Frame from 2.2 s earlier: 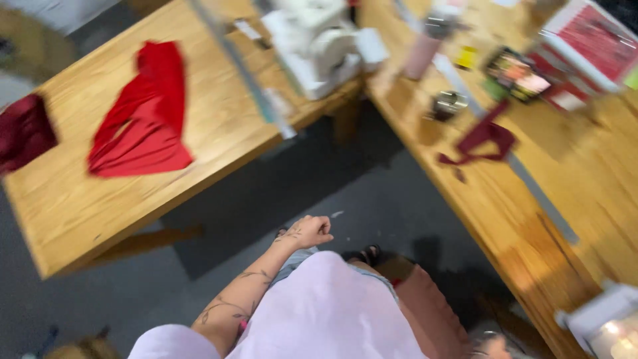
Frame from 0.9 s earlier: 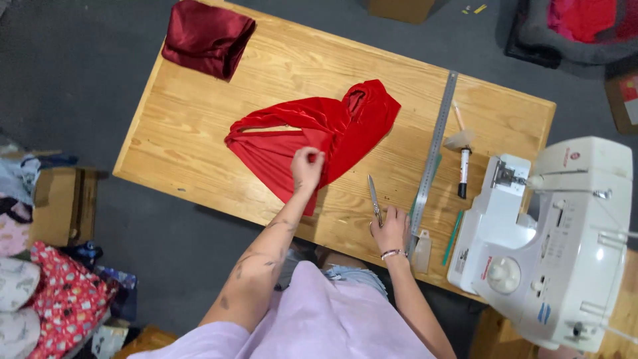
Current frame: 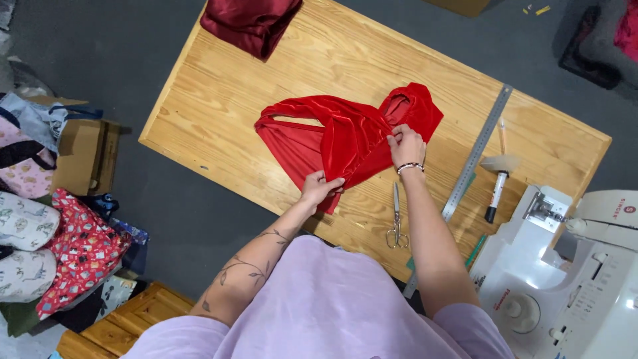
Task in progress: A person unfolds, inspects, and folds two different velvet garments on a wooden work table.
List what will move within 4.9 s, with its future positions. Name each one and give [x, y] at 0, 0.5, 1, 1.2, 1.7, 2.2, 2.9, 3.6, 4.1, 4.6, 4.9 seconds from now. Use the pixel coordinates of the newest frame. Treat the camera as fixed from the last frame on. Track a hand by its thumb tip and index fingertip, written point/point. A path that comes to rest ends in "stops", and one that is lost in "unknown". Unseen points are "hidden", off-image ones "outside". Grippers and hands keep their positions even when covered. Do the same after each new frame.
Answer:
red velvet halter top: [347, 138] [346, 135] [345, 138] [346, 138] [348, 136] [357, 138] [360, 132] [294, 155] [349, 151] [356, 153] [355, 154]
left hand: [347, 180]/[339, 178] [342, 177]/[329, 181] [332, 194]/[334, 186] [321, 201]/[332, 189] [339, 180]/[338, 175] [361, 162]/[361, 160] [342, 143]/[342, 132] [312, 118]/[311, 117] [330, 88]/[342, 74] [339, 198]/[335, 171] [348, 165]/[340, 164]
right hand: [388, 137]/[393, 135] [368, 169]/[369, 161] [345, 192]/[349, 189] [330, 215]/[331, 203] [342, 190]/[341, 186] [360, 156]/[362, 159] [347, 149]/[350, 145] [326, 148]/[322, 131] [392, 174]/[390, 167] [401, 186]/[399, 190] [387, 179]/[380, 182]

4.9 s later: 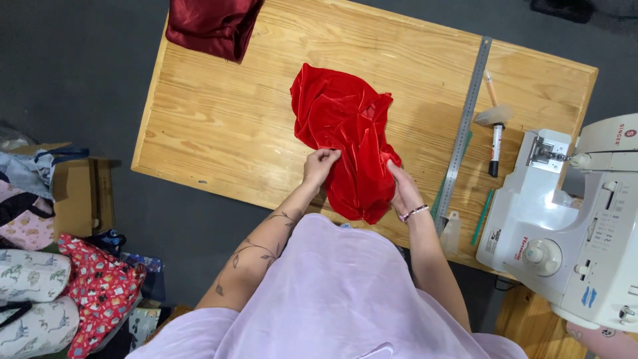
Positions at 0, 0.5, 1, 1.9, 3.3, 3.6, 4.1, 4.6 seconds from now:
red velvet halter top: [349, 140] [344, 155] [366, 89] [348, 108] [341, 159] [345, 155] [348, 148] [346, 144]
left hand: [343, 152]/[335, 153] [270, 143]/[278, 139] [251, 56]/[227, 58] [288, 112]/[279, 102] [330, 171]/[331, 161] [334, 92]/[347, 91] [327, 76]/[334, 72] [320, 59]/[321, 61]
right hand: [385, 158]/[378, 162] [433, 152]/[424, 150] [476, 88]/[469, 68] [393, 134]/[410, 125] [363, 152]/[366, 138] [341, 167]/[350, 163] [343, 159]/[355, 154] [340, 157]/[346, 161]

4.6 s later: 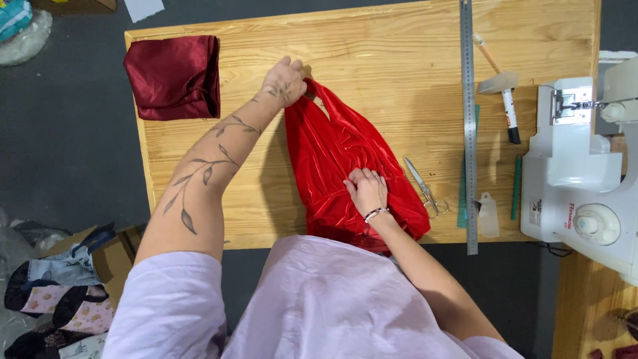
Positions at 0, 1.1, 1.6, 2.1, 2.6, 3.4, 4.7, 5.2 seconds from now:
red velvet halter top: [349, 165] [347, 178] [352, 181] [349, 151] [364, 89] [341, 123] [330, 144] [331, 142]
left hand: [294, 90]/[295, 89] [297, 115]/[300, 112] [270, 97]/[269, 96] [319, 131]/[311, 118] [284, 68]/[255, 60] [265, 163]/[268, 162] [258, 179]/[247, 172] [249, 166]/[245, 166]
right hand: [347, 181]/[355, 182] [357, 191]/[361, 184] [356, 137]/[367, 137] [381, 99]/[372, 94] [437, 33]/[436, 32] [370, 200]/[363, 199] [342, 185]/[338, 158] [351, 167]/[346, 161]

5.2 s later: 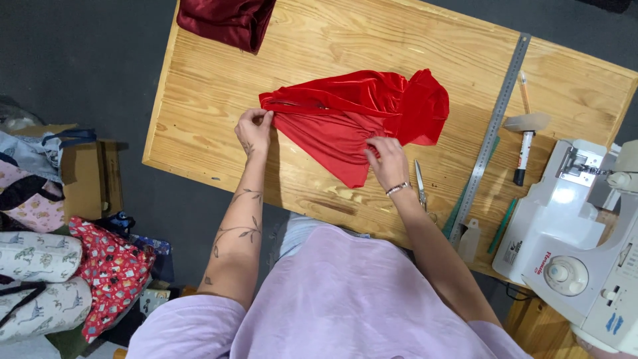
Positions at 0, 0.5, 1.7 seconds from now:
right hand: [368, 149]/[366, 141] [363, 137]/[367, 134] [372, 157]/[372, 152]

